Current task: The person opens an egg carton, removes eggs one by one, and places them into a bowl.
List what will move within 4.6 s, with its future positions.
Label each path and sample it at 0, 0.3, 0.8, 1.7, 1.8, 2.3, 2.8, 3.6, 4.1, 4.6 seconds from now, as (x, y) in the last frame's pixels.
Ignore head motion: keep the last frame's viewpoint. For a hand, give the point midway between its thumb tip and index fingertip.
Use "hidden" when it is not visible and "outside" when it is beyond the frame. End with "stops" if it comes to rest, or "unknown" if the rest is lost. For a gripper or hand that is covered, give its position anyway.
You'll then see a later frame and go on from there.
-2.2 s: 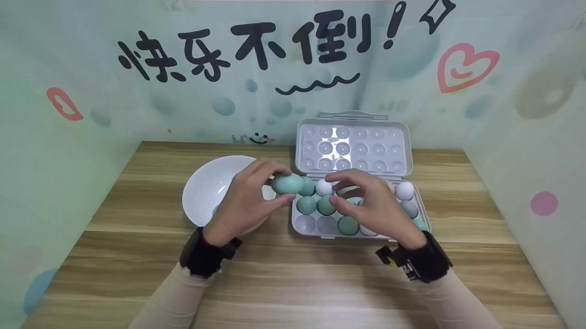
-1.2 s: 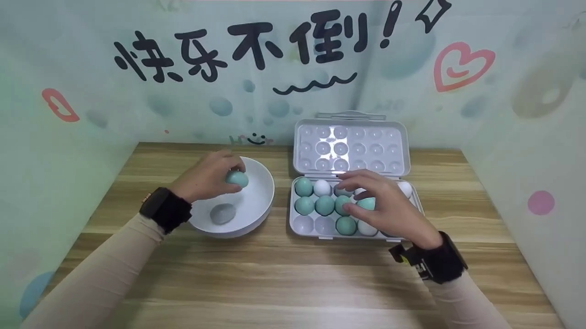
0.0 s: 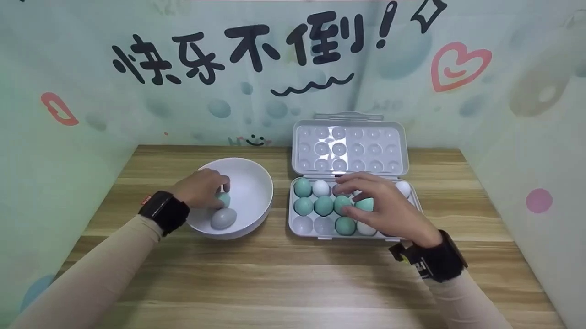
green egg: (345, 226) (345, 226) (345, 226) (342, 224) (341, 224) (341, 220) (340, 200) (326, 201) (315, 192) (257, 164)
left hand: (224, 193) (243, 182) (307, 185) (330, 202) (330, 202) (328, 201) (330, 195) (330, 195) (320, 188) (263, 158)
right hand: (336, 196) (338, 199) (338, 210) (334, 219) (333, 219) (333, 216) (334, 189) (327, 187) (336, 180) (354, 179)

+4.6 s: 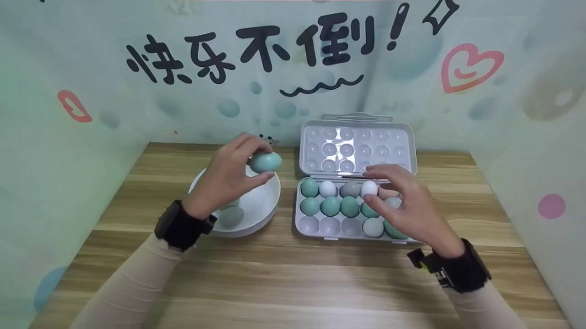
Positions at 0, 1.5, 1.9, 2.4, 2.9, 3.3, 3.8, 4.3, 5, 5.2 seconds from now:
green egg: (266, 163) (236, 190) (235, 193) stops
white egg: (373, 227) (373, 227) (373, 227) (373, 227) (373, 227) (369, 226) (367, 225) (362, 213) (345, 210) (344, 210)
left hand: (271, 158) (236, 181) (237, 182) (289, 181) (327, 200) (342, 207) (344, 209) (346, 205) stops
right hand: (363, 179) (355, 193) (355, 195) (363, 205) (359, 214) (360, 216) (363, 219) (353, 205) (343, 197) (342, 198)

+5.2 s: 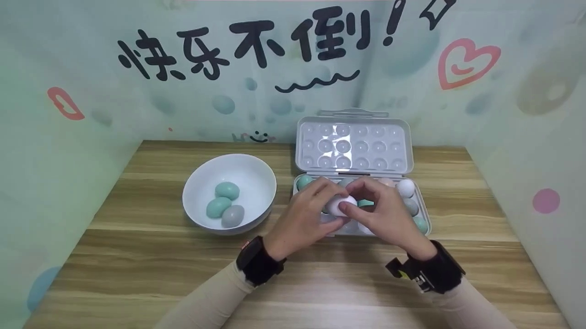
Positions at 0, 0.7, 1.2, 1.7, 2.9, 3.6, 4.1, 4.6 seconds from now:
white egg: (342, 206) (303, 175) (260, 156) (250, 168) (247, 187) stops
left hand: (346, 201) (308, 170) (266, 150) (253, 166) (246, 183) (315, 185) (343, 209) (346, 213)
right hand: (339, 194) (353, 187) (360, 185) (361, 189) (368, 192) (376, 201) (384, 212) (384, 220)

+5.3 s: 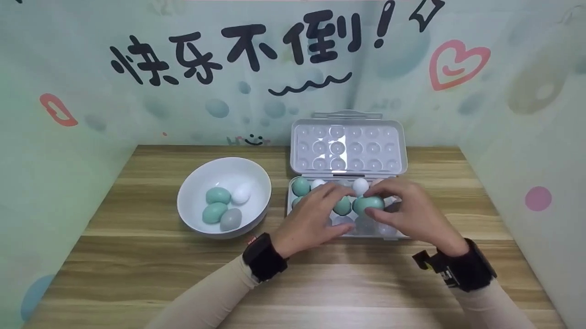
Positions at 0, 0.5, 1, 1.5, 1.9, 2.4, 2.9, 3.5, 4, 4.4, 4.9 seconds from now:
green egg: (368, 206) (348, 202) (327, 189) (274, 162) (244, 162) (231, 178) (233, 182) (230, 187) stops
left hand: (353, 203) (353, 195) (334, 183) (282, 156) (250, 156) (235, 171) (235, 177) (240, 173) (302, 184) (333, 218) (341, 228)
right hand: (364, 199) (348, 190) (351, 190) (360, 185) (359, 185) (360, 187) (360, 189) (365, 187) (388, 201) (401, 215) (402, 219)

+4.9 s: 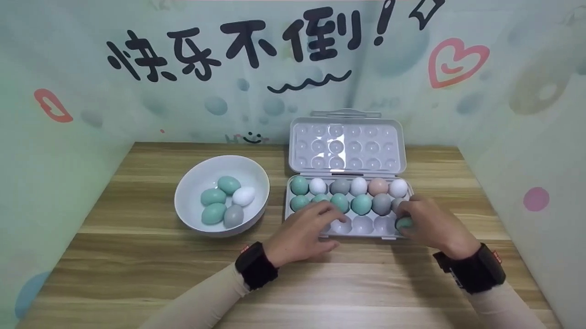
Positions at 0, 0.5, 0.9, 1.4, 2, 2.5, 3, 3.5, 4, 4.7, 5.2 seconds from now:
green egg: (405, 224) (403, 222) (391, 214) (337, 202) (324, 201) (267, 173) (233, 174) (210, 180) (210, 183) (211, 194) (208, 194)
left hand: (340, 226) (338, 223) (338, 209) (335, 198) (329, 196) (273, 168) (237, 170) (212, 173) (211, 177) (210, 185) (247, 171)
right hand: (401, 218) (397, 220) (382, 207) (335, 191) (328, 190) (338, 183) (340, 183) (340, 184) (339, 186) (340, 189) (334, 189)

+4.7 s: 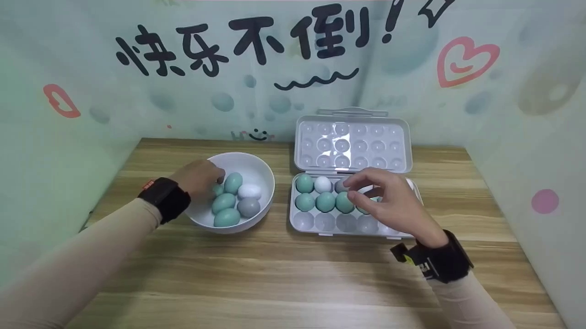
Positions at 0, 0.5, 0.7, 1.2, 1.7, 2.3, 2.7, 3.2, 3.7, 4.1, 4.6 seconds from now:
green egg: (305, 202) (305, 202) (305, 202) (305, 202) (305, 202) (300, 200) (308, 187) (313, 185) (309, 193) (296, 186) (242, 161)
left hand: (216, 180) (252, 166) (267, 163) (295, 177) (294, 182) (295, 186) (294, 181) (305, 181) (313, 189) (300, 183) (248, 158)
right hand: (345, 186) (339, 186) (331, 187) (317, 184) (300, 196) (296, 197) (305, 183) (312, 179) (310, 187) (310, 186) (318, 179)

